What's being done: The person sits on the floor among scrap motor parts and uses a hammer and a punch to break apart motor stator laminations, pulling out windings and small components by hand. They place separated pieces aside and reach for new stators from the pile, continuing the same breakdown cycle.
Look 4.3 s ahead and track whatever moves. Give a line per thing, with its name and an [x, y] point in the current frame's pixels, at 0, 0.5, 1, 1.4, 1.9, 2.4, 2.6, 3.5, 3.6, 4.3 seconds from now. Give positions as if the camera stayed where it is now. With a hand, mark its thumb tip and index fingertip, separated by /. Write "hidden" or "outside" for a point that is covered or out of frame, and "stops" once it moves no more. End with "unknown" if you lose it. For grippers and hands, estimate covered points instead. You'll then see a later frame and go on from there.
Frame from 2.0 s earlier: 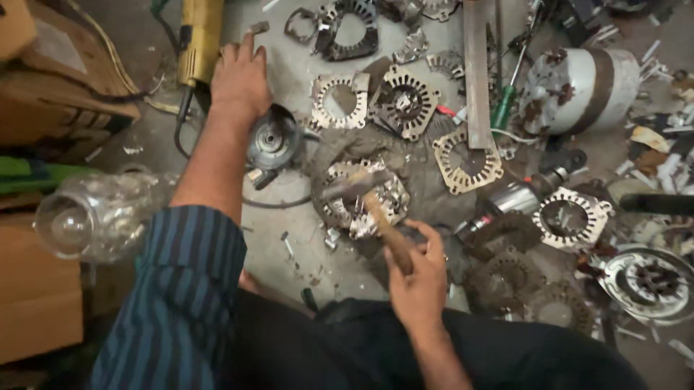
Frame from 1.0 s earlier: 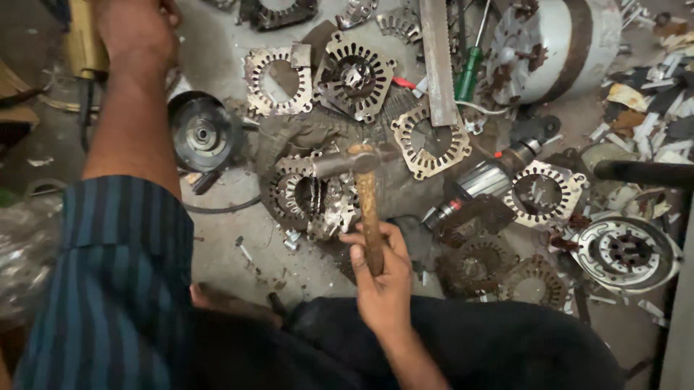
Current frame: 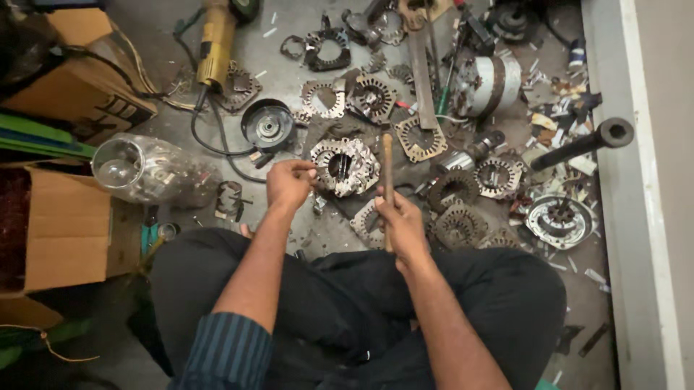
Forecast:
wooden-handled hammer: [388, 182] [361, 167] [342, 179] [331, 186] [336, 176] [340, 178] [327, 189] [315, 180] [314, 183] [371, 160]
left hand: [315, 173]/[314, 167] [312, 161]/[306, 158] [265, 120]/[264, 119] [223, 112]/[223, 108] [232, 109]/[232, 107] [233, 110]/[232, 105] [237, 110]/[236, 106] [250, 115]/[250, 110] [249, 114]/[250, 110] [289, 173]/[291, 162]
right hand: [377, 201]/[376, 190] [364, 205]/[361, 190] [352, 213]/[356, 189] [349, 218]/[346, 185] [349, 221]/[345, 188] [350, 218]/[351, 186] [349, 228]/[341, 193] [340, 222]/[333, 189] [344, 226]/[334, 191] [381, 200]/[387, 173]

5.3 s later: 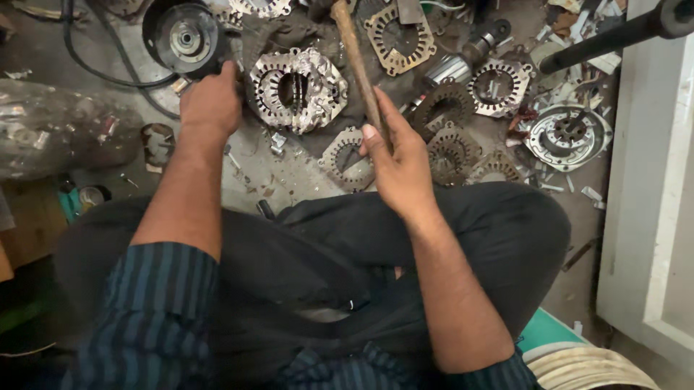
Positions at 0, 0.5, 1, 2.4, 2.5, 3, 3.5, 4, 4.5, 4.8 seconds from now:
wooden-handled hammer: [360, 67] [362, 66] [399, 63] [401, 79] [407, 76] [395, 80] [323, 132] [317, 138] [312, 133] [319, 138]
left hand: [231, 95]/[229, 74] [229, 102]/[220, 90] [250, 95]/[224, 88] outside outside [178, 171]/[193, 155] [306, 217]/[303, 178] [349, 243]/[341, 185] [352, 196]/[341, 180] [353, 199]/[340, 180]
right hand: [365, 130]/[376, 91] [367, 129]/[377, 90] [394, 121]/[411, 76] [383, 119]/[404, 70] [387, 118]/[412, 67] [383, 111]/[390, 79] [347, 171]/[320, 158] [320, 197]/[319, 186] [559, 221]/[593, 219] [568, 227]/[588, 230]

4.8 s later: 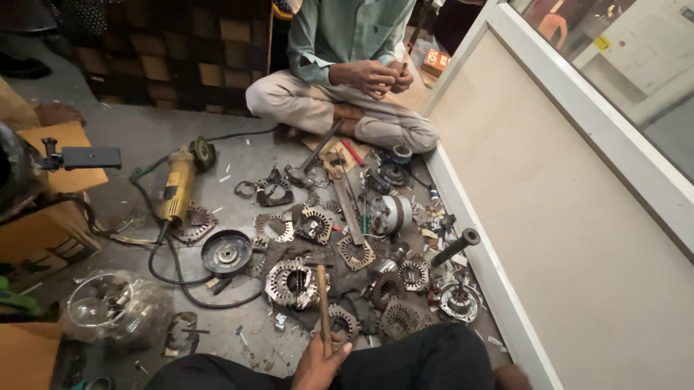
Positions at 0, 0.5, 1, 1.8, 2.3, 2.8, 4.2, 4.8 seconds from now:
wooden-handled hammer: [324, 303] [320, 279] [330, 265] [327, 268] stops
dark flat metal lamination piece: hidden [407, 259] [345, 296] [340, 310] [328, 318] [326, 327] [334, 326] [333, 332]
left hand: [349, 346]/[335, 337] [342, 311]/[320, 299] [332, 288]/[342, 291] [329, 295]/[333, 305] [314, 287]/[322, 303] [311, 290]/[322, 308] [325, 298]/[349, 272] [303, 287]/[341, 269]
right hand: [487, 357]/[500, 360] [415, 270]/[412, 263] [355, 303]/[355, 300] [353, 306]/[347, 311] [340, 324]/[336, 319] [336, 331]/[335, 330] [323, 343]/[338, 307] [328, 342]/[335, 313]

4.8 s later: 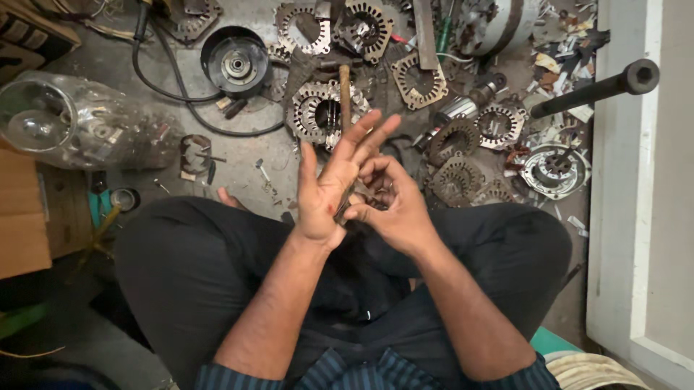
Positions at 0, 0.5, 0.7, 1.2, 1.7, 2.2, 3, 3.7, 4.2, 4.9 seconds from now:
wooden-handled hammer: [346, 114] [346, 114] [346, 114] [346, 114] [355, 124] [381, 116] [340, 143] [335, 147] [366, 118] [346, 134]
dark flat metal lamination piece: [356, 199] [362, 207] [416, 143] [343, 138] [310, 126] [296, 105] stops
left hand: [298, 144]/[377, 116] [271, 134]/[358, 103] [313, 130]/[334, 104] [344, 140]/[335, 130] [321, 145]/[295, 113] [303, 122]/[275, 91] [289, 116]/[281, 118] [291, 120]/[279, 124] [293, 118]/[282, 120] [292, 122]/[281, 127]
right hand: [347, 211]/[364, 175] [365, 216]/[374, 195] [425, 152]/[430, 145] [380, 160]/[380, 145] [375, 159]/[359, 154] [389, 173]/[380, 165] [369, 176]/[374, 155] [363, 179]/[364, 155] [376, 170]/[384, 142] [363, 177]/[367, 152]

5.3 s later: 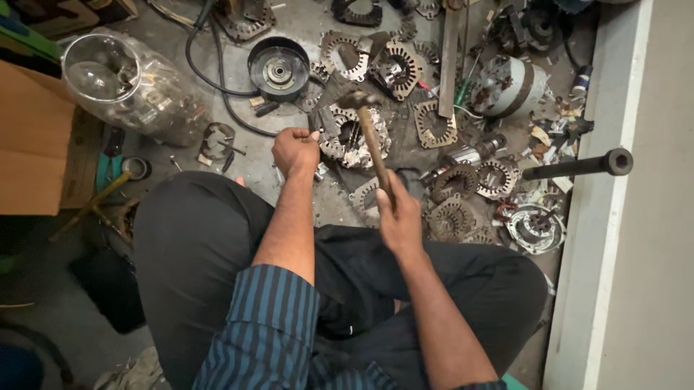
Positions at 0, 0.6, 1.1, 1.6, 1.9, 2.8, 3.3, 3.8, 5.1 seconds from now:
wooden-handled hammer: [373, 146] [398, 147] [440, 167] [419, 172] stops
dark flat metal lamination piece: [321, 121] [328, 130] [340, 103] [384, 162] [386, 169] [387, 181] [390, 174] [400, 164] [388, 175]
left hand: [317, 132]/[306, 134] [326, 125]/[317, 124] [329, 109]/[326, 104] [377, 163]/[386, 145] [381, 175]/[397, 152] [384, 176]/[383, 173] [383, 167]/[381, 159] [390, 171]/[387, 161] [383, 176]/[373, 174]
right hand: [379, 193]/[387, 173] [398, 181]/[403, 167] [428, 175]/[425, 169] [392, 172]/[385, 163] [387, 184]/[382, 181] [386, 187]/[390, 187] [397, 178]/[405, 179] [408, 172]/[416, 168] [398, 183]/[406, 183]

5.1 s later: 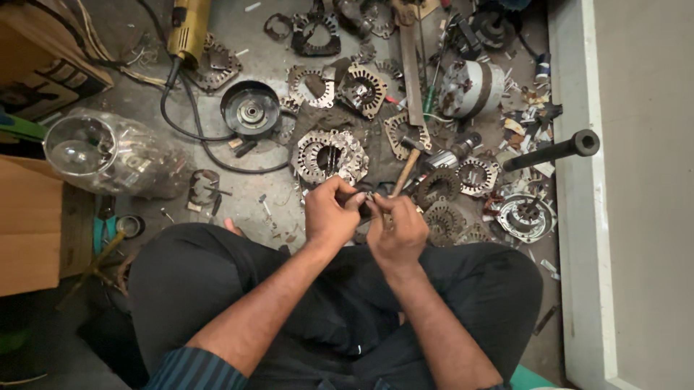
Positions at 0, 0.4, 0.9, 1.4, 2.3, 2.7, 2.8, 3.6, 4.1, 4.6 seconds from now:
wooden-handled hammer: [401, 181] [401, 181] [401, 181] [401, 181] [401, 181] [401, 181] [401, 181] [401, 181] [398, 187] [408, 155]
dark flat metal lamination piece: [364, 194] [358, 196] [358, 191] [367, 187] [379, 195] [385, 201] [387, 202] [370, 196] [318, 161] [303, 154]
left hand: [362, 195]/[352, 195] [354, 193]/[346, 195] [358, 192]/[351, 190] [364, 192]/[362, 181] [370, 194]/[378, 171] [376, 207]/[387, 169] [377, 209]/[388, 169] [380, 206]/[370, 195] [322, 172]/[309, 155] [301, 155]/[292, 144]
right hand: [374, 201]/[380, 200] [366, 206]/[366, 199] [371, 208]/[369, 197] [380, 204]/[379, 191] [395, 206]/[391, 189] [396, 200]/[401, 192] [396, 200]/[400, 193] [380, 195]/[391, 174] [377, 213]/[397, 214] [397, 203]/[400, 198]

